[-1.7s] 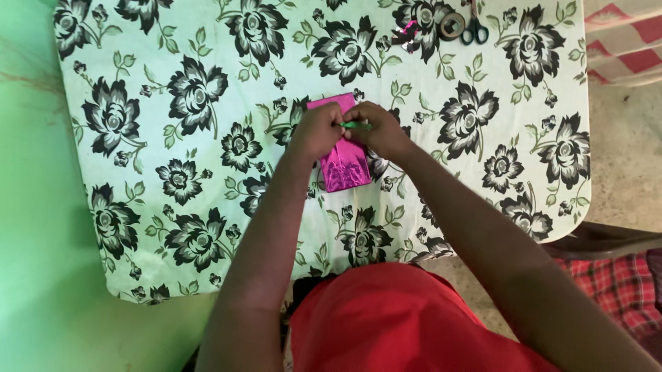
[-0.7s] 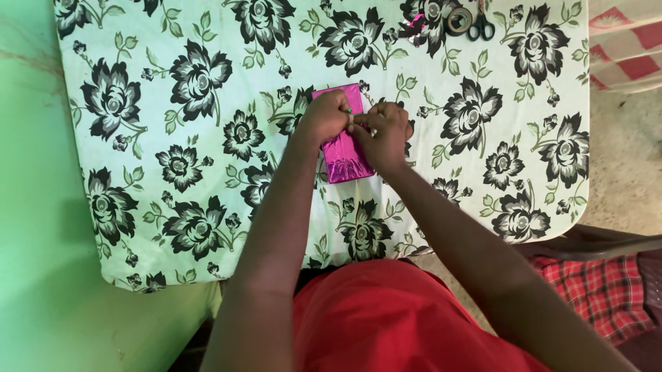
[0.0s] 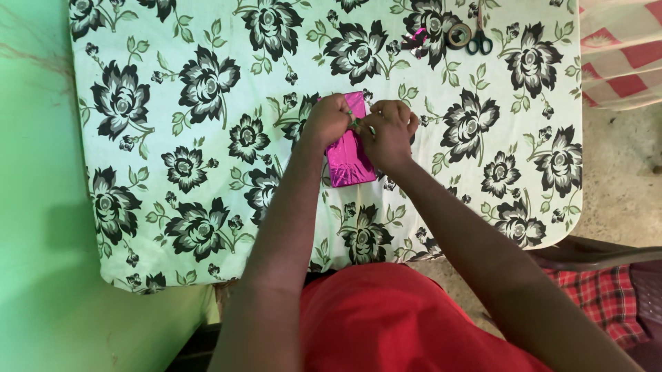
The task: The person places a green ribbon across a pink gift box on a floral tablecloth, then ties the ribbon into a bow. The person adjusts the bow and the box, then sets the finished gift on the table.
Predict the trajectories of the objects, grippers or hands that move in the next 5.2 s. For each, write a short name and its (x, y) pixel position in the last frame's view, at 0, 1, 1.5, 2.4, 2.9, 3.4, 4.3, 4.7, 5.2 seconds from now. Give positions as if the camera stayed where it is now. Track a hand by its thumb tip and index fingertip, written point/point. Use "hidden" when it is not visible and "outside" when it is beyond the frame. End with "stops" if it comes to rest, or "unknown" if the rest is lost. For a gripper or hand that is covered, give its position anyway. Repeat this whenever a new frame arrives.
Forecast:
left hand: (350, 117)/(344, 116) (348, 107)/(348, 106) (336, 100)/(335, 99) (332, 101)/(331, 99) (338, 101)/(323, 94) (332, 145)/(329, 117) (340, 148)/(336, 123) (339, 151)/(334, 120) (335, 152)/(328, 125)
right hand: (362, 132)/(363, 128) (363, 133)/(364, 131) (365, 142)/(364, 142) (365, 152)/(366, 150) (367, 154)/(375, 145) (365, 156)/(376, 141) (356, 162)/(369, 146) (353, 161)/(365, 141) (356, 163)/(364, 140)

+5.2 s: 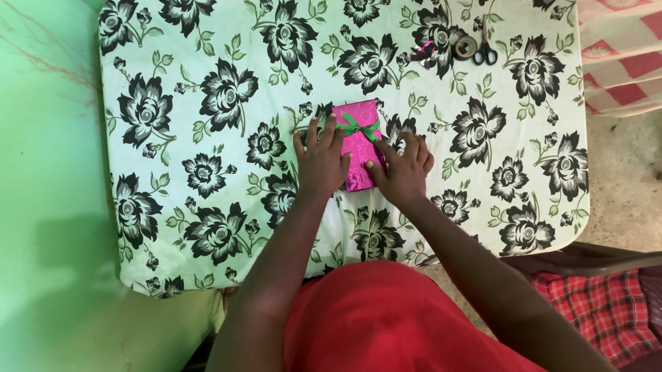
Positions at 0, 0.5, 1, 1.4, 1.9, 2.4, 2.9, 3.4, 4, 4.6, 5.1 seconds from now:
left hand: (348, 155)/(341, 130) (349, 154)/(340, 131) (349, 154)/(341, 132) (349, 155)/(341, 131) (350, 156)/(340, 130) (356, 165)/(360, 134) (366, 176)/(376, 151) (367, 176)/(370, 153) (364, 179)/(372, 158) (351, 167)/(359, 151) (353, 170)/(352, 155)
right hand: (368, 166)/(376, 144) (367, 167)/(376, 146) (369, 149)/(380, 130) (378, 143)/(379, 119) (371, 154)/(374, 148) (381, 154)/(383, 146) (384, 155)/(382, 145) (383, 160)/(385, 146) (380, 156)/(382, 149) (365, 165)/(379, 146) (378, 162)/(383, 146)

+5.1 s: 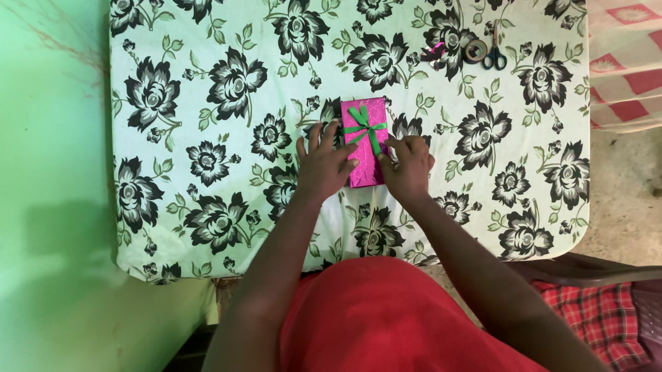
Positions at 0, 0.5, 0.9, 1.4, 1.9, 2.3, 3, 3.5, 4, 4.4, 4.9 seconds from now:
left hand: (356, 164)/(355, 149) (368, 160)/(372, 132) (364, 166)/(366, 134) (367, 145)/(365, 117) (366, 149)/(359, 117) (365, 148)/(355, 118) (366, 147)/(355, 121) (366, 149)/(355, 121) (367, 153)/(366, 123) (367, 155)/(367, 125) (366, 154)/(361, 131)
right hand: (380, 158)/(386, 142) (374, 150)/(378, 131) (370, 155)/(379, 132) (368, 140)/(372, 116) (366, 138)/(368, 116) (366, 141)/(372, 116) (364, 142)/(374, 115) (365, 141)/(376, 116) (384, 143)/(399, 114) (371, 147)/(377, 123) (362, 144)/(365, 120)

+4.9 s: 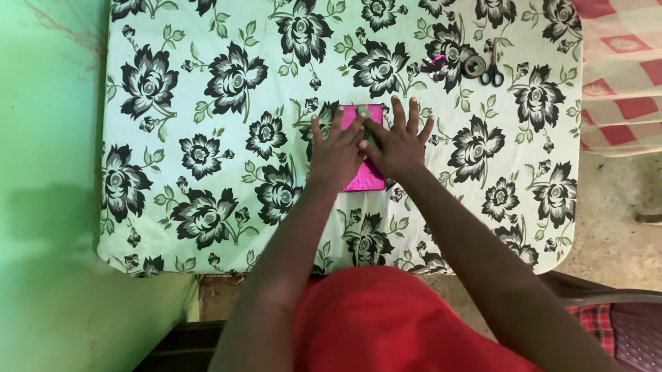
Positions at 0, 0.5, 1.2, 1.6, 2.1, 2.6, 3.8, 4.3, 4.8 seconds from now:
left hand: (364, 155)/(361, 132) (363, 155)/(362, 125) (360, 156)/(358, 127) (359, 154)/(357, 126) (361, 151)/(356, 126) (362, 151)/(357, 125) (354, 177)/(344, 147) (354, 210)/(335, 184) (357, 227)/(340, 199)
right hand: (361, 145)/(366, 121) (363, 149)/(371, 124) (361, 152)/(374, 124) (361, 151)/(375, 124) (362, 148)/(377, 123) (362, 151)/(377, 122) (370, 184)/(383, 155) (386, 204)/(406, 173) (381, 225)/(395, 186)

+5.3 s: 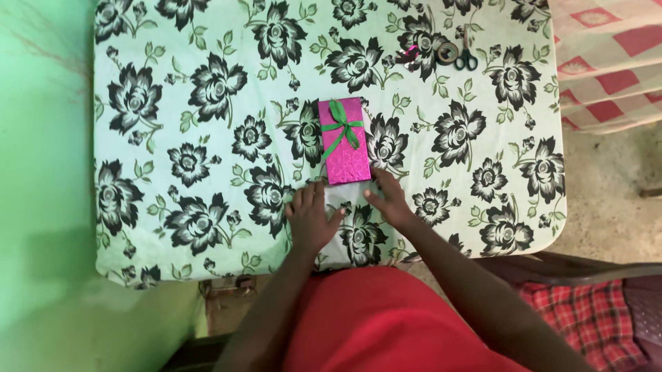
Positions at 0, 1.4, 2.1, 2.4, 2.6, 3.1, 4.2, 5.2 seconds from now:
pink gift box: (344, 141) (352, 140) (358, 172) (358, 173) (358, 172) (359, 169) (359, 167) (354, 173)
green ribbon: (344, 125) (356, 122) (362, 152) (362, 154) (363, 153) (363, 149) (363, 148) (358, 154)
left hand: (342, 210)/(319, 184) (337, 188)/(326, 166) (341, 244)/(326, 211) (340, 248)/(324, 215) (340, 249)/(324, 215) (341, 248)/(324, 213) (343, 246)/(326, 212) (341, 251)/(324, 218)
right hand: (365, 192)/(373, 167) (373, 186)/(371, 173) (388, 237)/(387, 210) (387, 241)/(387, 213) (388, 242)/(387, 213) (389, 240)/(389, 207) (389, 241)/(388, 207) (387, 245)/(384, 214)

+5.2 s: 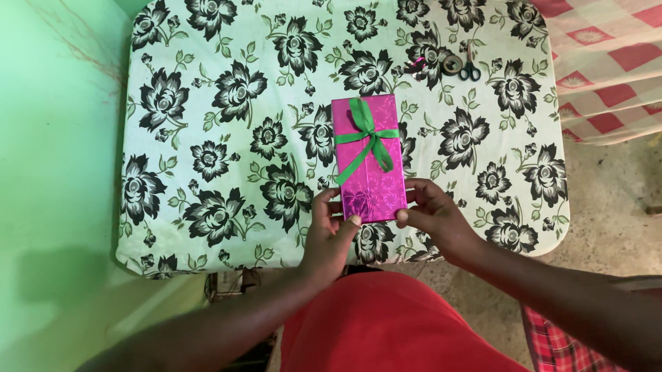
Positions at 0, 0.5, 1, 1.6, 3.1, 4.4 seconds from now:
pink gift box: (368, 158) (365, 164) (369, 162) (366, 159) (360, 142) (360, 144)
left hand: (356, 218)/(341, 191) (352, 225)/(339, 198) (353, 219)/(340, 193) (354, 212)/(342, 190) (352, 180)/(343, 165) (353, 181)/(342, 165)
right hand: (398, 213)/(396, 189) (393, 221)/(391, 194) (394, 216)/(395, 191) (392, 209)/(392, 186) (376, 174)/(378, 162) (376, 183)/(380, 174)

